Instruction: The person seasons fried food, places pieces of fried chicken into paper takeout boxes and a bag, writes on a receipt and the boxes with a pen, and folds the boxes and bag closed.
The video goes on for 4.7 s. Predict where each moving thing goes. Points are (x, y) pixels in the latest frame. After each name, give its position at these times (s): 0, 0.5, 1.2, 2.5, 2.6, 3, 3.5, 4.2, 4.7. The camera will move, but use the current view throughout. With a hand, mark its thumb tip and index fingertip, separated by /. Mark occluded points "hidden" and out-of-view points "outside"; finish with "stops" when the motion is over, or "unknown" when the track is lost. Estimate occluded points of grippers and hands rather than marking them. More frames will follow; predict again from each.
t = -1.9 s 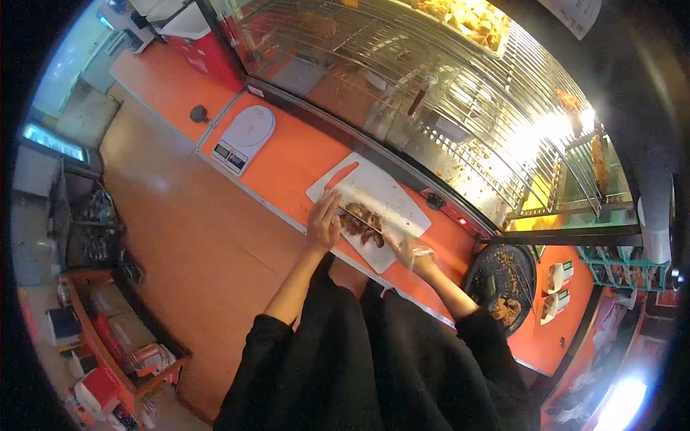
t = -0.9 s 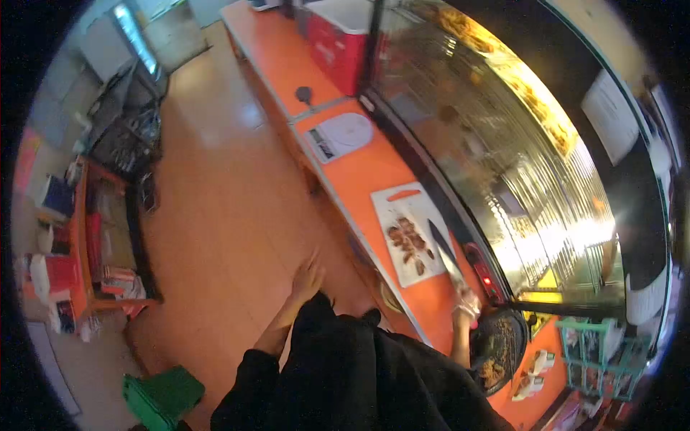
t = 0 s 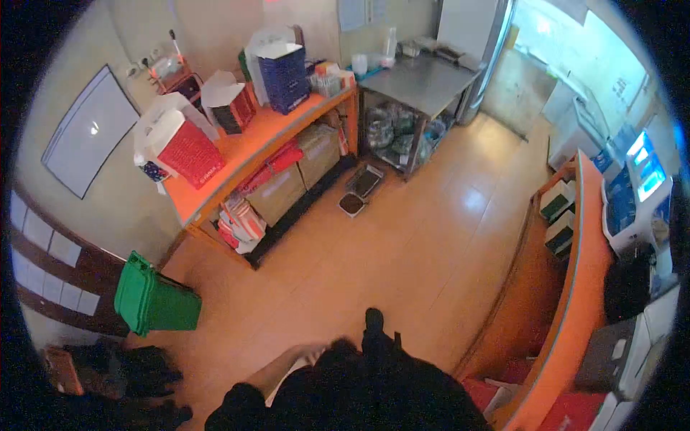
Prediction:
square steel pan of brown sauce: (351, 204) (351, 204) (351, 204) (348, 186) (349, 176) (363, 113) (390, 74) (408, 75) (408, 74)
left hand: (325, 341)/(323, 345) (444, 157)/(442, 159) (346, 219)/(344, 222) (337, 193)/(338, 193) (338, 182)/(339, 183) (349, 115)/(349, 114) (374, 74)/(374, 73) (395, 70)/(395, 71) (375, 82)/(373, 81)
right hand: (468, 344)/(471, 340) (439, 122)/(458, 120) (369, 198)/(368, 199) (356, 176)/(358, 177) (358, 167)/(359, 168) (375, 109)/(376, 109) (401, 70)/(401, 73) (419, 77)/(418, 77) (423, 70)/(422, 72)

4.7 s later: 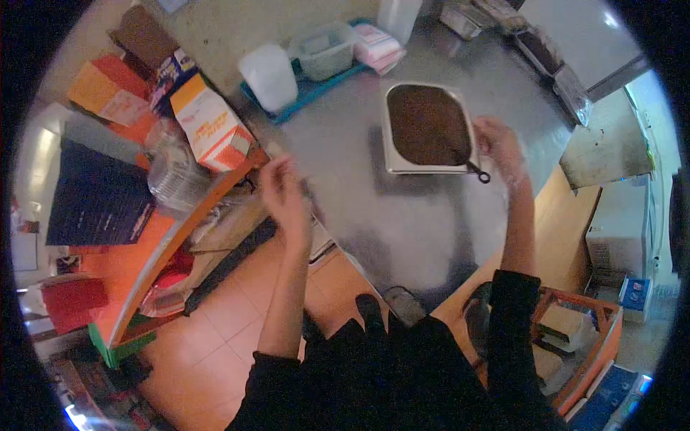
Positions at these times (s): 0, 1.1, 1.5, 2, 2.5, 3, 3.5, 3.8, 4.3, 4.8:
rectangular steel tray: hidden (283, 285) (260, 243) (430, 115) (433, 126) stops
left hand: (293, 171)/(290, 163) (247, 307)/(246, 302) (191, 293)/(193, 283) (354, 154)/(353, 149) (363, 171)/(360, 169) (284, 44)/(278, 33) (107, 35)/(98, 33) (116, 23)/(118, 24) (123, 25)/(120, 27) unknown
right hand: (480, 127)/(474, 128) (510, 369)/(508, 365) (525, 403)/(518, 397) (569, 350)/(565, 346) (604, 267)/(595, 268) (332, 19)/(338, 12) outside/(213, 11) (136, 22)/(147, 33) (117, 16)/(119, 18) (109, 70)/(114, 61)

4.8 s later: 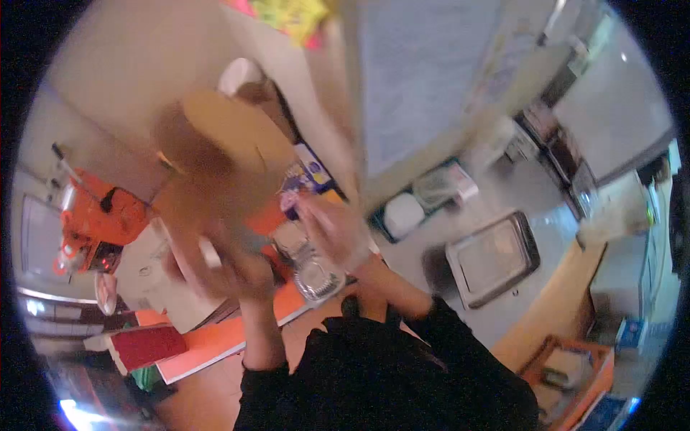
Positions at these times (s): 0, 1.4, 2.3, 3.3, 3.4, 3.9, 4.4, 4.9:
brown paper carton: (221, 162) (431, 284) stops
clear plastic tub of green seasoning: (436, 189) (440, 188) (418, 238) (384, 311) (382, 309) (382, 297) (381, 290) (376, 281)
white plastic spoon: hidden hidden (425, 245) (385, 315) (389, 311) (401, 299) (423, 295) (434, 285)
left hand: (223, 220)/(200, 212) (424, 194)/(417, 185) (369, 239)/(369, 234) (351, 316)/(350, 310) (346, 312)/(347, 306) (343, 301)/(343, 289) (339, 295)/(335, 283) (327, 288)/(326, 274)
right hand: (319, 213)/(318, 201) (525, 267)/(520, 266) (492, 269)/(486, 264) (397, 317)/(399, 312) (403, 314)/(404, 311) (413, 305)/(414, 301) (436, 305)/(434, 304) (449, 296)/(452, 287)

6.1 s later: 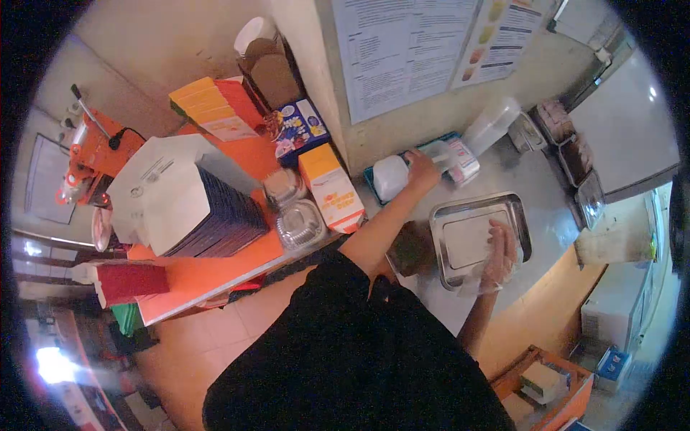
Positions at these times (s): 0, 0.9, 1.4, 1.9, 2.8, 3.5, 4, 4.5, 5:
brown paper carton: (410, 249) (410, 249) (410, 249) (412, 249) (359, 390) outside outside outside outside
printed paper takeout box: (332, 189) (332, 190) (332, 186) (326, 179) (386, 323) outside outside outside outside
left hand: (433, 170)/(417, 155) (333, 230)/(336, 229) (325, 200)/(337, 196) (325, 195)/(335, 192) (334, 342)/(359, 324) outside outside outside outside
right hand: (500, 230)/(494, 223) (423, 242)/(411, 242) (429, 247)/(418, 249) (415, 279)/(421, 287) (344, 402)/(345, 401) outside outside outside outside

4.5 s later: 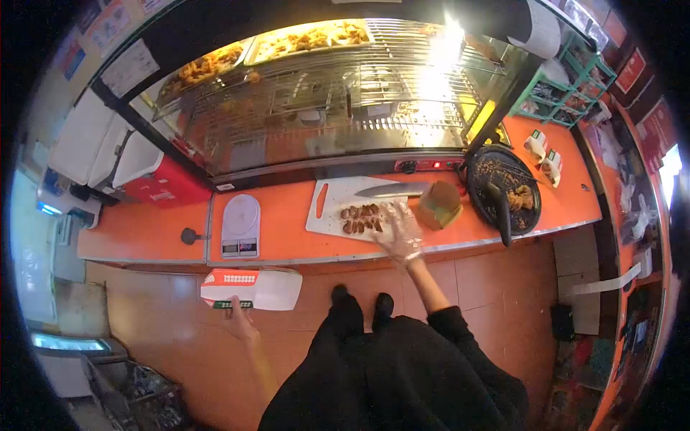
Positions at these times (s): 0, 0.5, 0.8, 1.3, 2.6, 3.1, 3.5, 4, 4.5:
brown paper carton: (439, 205) (439, 205) (439, 205) (440, 201) (580, 186) stops
printed paper takeout box: (251, 290) (267, 246) (270, 233) (297, 221) (551, 185) (562, 178) (575, 173) (510, 196) (514, 175)
printed paper takeout box: hidden hidden hidden hidden hidden (546, 196) (555, 182) stops
chopped fried chicken pieces: (361, 219) (356, 212) (388, 193) (434, 204) hidden hidden hidden hidden hidden
piece of fried chicken: (524, 193) (524, 193) (524, 193) (524, 193) hidden hidden hidden (529, 188) (550, 199)
left hand: (232, 296)/(233, 298) (248, 245)/(246, 247) (254, 232)/(250, 231) (279, 216)/(276, 214) (543, 172)/(536, 162) (554, 166)/(551, 159) (569, 157)/(563, 159) (504, 175)/(491, 175) (511, 167)/(511, 165)
right hand: (376, 233)/(390, 210) (348, 216)/(351, 204) (379, 191)/(384, 187) (445, 197)/(458, 199) (572, 184)/(567, 184) (571, 180)/(569, 183) (577, 174)/(576, 177) (545, 191)/(541, 178) (551, 193)/(552, 183)

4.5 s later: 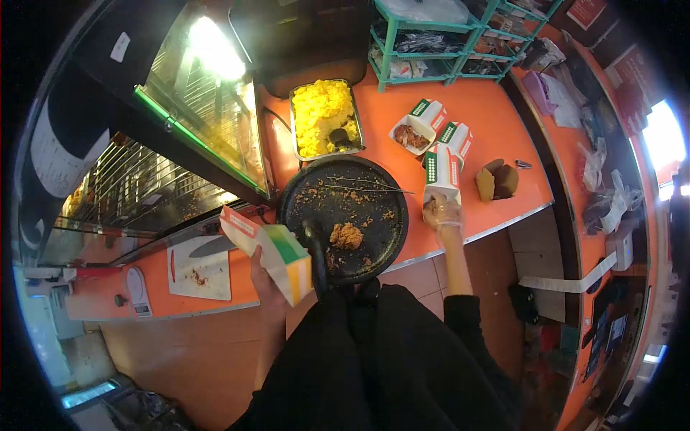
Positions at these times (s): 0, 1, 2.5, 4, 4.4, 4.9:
printed paper takeout box: (270, 254) (434, 187) (481, 169) stops
piece of fried chicken: (346, 236) (431, 210) (480, 189) (486, 188) stops
white paper receipt: (59, 156) (59, 156) (59, 156) (59, 156) (59, 156) (362, 39)
left hand: (258, 248)/(275, 233) (444, 203)/(434, 188) (471, 190)/(469, 176) (339, 212)/(355, 216) (145, 229)/(138, 224) (407, 88)/(395, 50)
right hand: (426, 209)/(428, 193) (503, 194)/(515, 183) (489, 188)/(489, 186) (368, 242)/(359, 229) (407, 221)/(408, 200) (497, 215)/(495, 212)

